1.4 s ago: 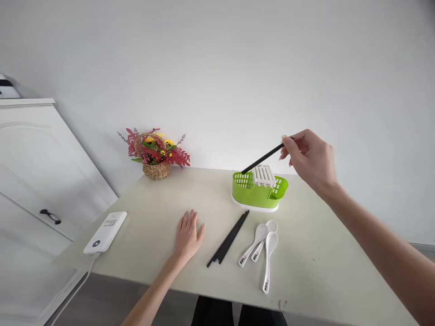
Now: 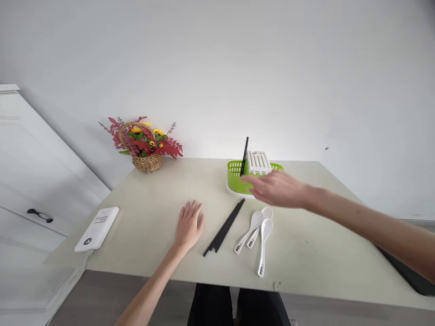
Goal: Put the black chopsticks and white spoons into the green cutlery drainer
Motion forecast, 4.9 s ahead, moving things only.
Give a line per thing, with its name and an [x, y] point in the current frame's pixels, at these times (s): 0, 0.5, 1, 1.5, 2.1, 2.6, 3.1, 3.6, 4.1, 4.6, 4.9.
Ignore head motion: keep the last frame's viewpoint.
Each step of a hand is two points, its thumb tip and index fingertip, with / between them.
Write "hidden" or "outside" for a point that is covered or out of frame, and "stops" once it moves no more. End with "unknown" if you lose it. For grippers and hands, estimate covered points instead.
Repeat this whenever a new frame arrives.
pair of black chopsticks: [223, 228] [223, 228] [232, 220] [231, 212] [217, 209] [211, 195] [217, 201] [222, 206] [223, 204] [236, 160] [259, 127]
left hand: [204, 216]/[204, 206] [226, 220]/[222, 222] [227, 219]/[223, 220] [224, 217]/[224, 220] [208, 214]/[209, 219] [212, 199]/[210, 199] [220, 205]/[217, 203] [223, 210]/[221, 209] [225, 217]/[225, 219] [209, 211]/[208, 210] [204, 208]/[204, 210]
right hand: [253, 187]/[242, 182] [298, 224]/[296, 226] [307, 233]/[309, 237] [304, 231]/[303, 234] [292, 230]/[291, 231] [293, 227]/[297, 235] [247, 190]/[247, 195] [218, 189]/[221, 194] [222, 188]/[228, 196] [251, 129]/[255, 143] [274, 97]/[277, 112]

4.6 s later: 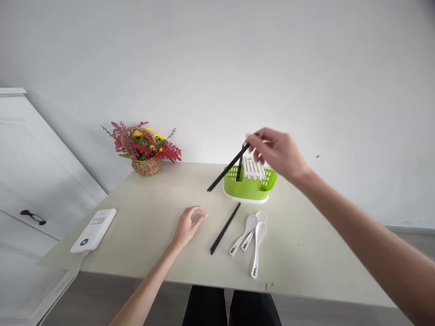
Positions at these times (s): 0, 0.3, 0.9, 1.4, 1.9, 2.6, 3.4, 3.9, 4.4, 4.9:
pair of black chopsticks: [231, 165] [254, 137] [239, 166] stops
pair of black chopsticks: [226, 228] [226, 228] [226, 228] [226, 228] [226, 228] [225, 221] [222, 216] [216, 219] [218, 216] [237, 148]
left hand: [206, 214]/[205, 213] [201, 211]/[201, 213] [201, 211]/[201, 218] [201, 211]/[201, 219] [211, 227]/[208, 233] [216, 234]/[219, 237] [223, 230]/[222, 232] [215, 230]/[217, 230] [218, 232]/[220, 233] [209, 215]/[210, 216]
right hand: [245, 138]/[249, 150] [265, 111]/[268, 124] [234, 147]/[238, 154] [238, 144]/[239, 141] [233, 183]/[226, 183] [257, 196]/[253, 199] [218, 200]/[221, 204] [208, 209]/[216, 217] [215, 199]/[221, 209] [251, 119]/[252, 132]

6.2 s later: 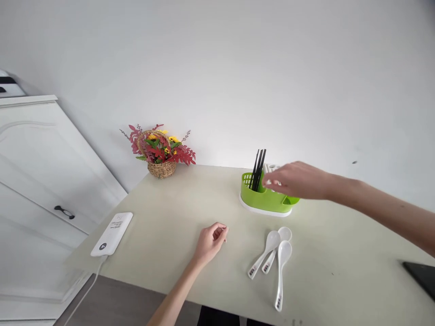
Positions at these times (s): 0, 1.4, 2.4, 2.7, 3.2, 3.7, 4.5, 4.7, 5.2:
white spoon: [281, 271] [284, 274] [255, 174] [255, 180] [256, 187] stops
white spoon: [265, 254] [265, 254] [265, 254] [265, 254] [265, 254] [265, 254] [258, 242] [239, 215] [248, 169]
left hand: [229, 230]/[229, 236] [252, 256]/[250, 254] [266, 166]/[255, 170] [266, 183]/[256, 183] [265, 192]/[260, 189] [255, 215]/[249, 205] [269, 231]/[264, 228] [245, 198]/[238, 188] [250, 168]/[238, 161]
right hand: [268, 184]/[268, 190] [286, 242]/[296, 260] [326, 253]/[324, 244] [329, 251]/[326, 243] [323, 253]/[320, 247] stops

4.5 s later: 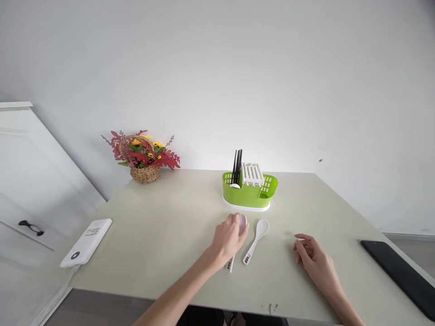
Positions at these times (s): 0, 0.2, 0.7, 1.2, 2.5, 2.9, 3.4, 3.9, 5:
white spoon: [237, 237] [213, 208] [221, 167] [224, 179] [227, 183] stops
white spoon: [256, 241] [256, 241] [256, 241] [256, 241] [256, 255] [243, 195] [221, 160] [222, 172] [218, 179]
left hand: [246, 225]/[243, 223] [218, 192]/[213, 185] [224, 166]/[214, 160] [229, 182]/[222, 176] [268, 234]/[266, 228] [246, 201]/[244, 185] [225, 161]/[219, 156] [227, 175]/[223, 170] [197, 208]/[198, 202]
right hand: [295, 242]/[294, 239] [295, 242]/[294, 240] [296, 241]/[294, 240] [295, 241]/[292, 241] [294, 241]/[292, 241] [294, 243]/[292, 241] [293, 245]/[291, 243] [293, 245]/[291, 243] [282, 230]/[284, 215]

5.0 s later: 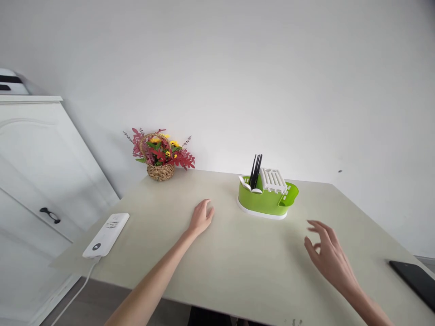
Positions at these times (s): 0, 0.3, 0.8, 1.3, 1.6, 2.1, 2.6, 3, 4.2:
green cutlery drainer: [266, 197] [266, 197] [272, 197] [294, 192] [307, 192] [314, 191] stops
left hand: [212, 208]/[213, 202] [212, 212]/[214, 206] [213, 212]/[215, 207] [214, 211]/[216, 207] [214, 210]/[217, 206] [215, 210]/[217, 206] [220, 234]/[220, 220] [223, 254]/[222, 234] [221, 255]/[223, 233]
right hand: [305, 238]/[306, 223] [283, 217]/[285, 198] [292, 224]/[287, 207] [316, 216]/[313, 202] [332, 213]/[328, 205] unknown

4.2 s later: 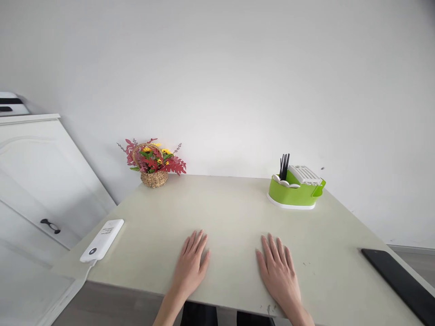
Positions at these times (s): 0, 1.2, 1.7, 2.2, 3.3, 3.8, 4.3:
green cutlery drainer: [296, 190] [296, 190] [296, 190] [296, 190] [298, 192] [292, 194] [264, 195]
left hand: [208, 255]/[210, 235] [207, 256]/[208, 241] [207, 258]/[209, 243] [208, 259]/[210, 245] [207, 261]/[210, 244] [208, 260]/[211, 241] [208, 259]/[212, 240]
right hand: [259, 257]/[264, 239] [259, 257]/[264, 240] [260, 259]/[265, 241] [261, 259]/[265, 241] [301, 208]/[315, 199] [294, 211]/[305, 200] [266, 213]/[272, 203]

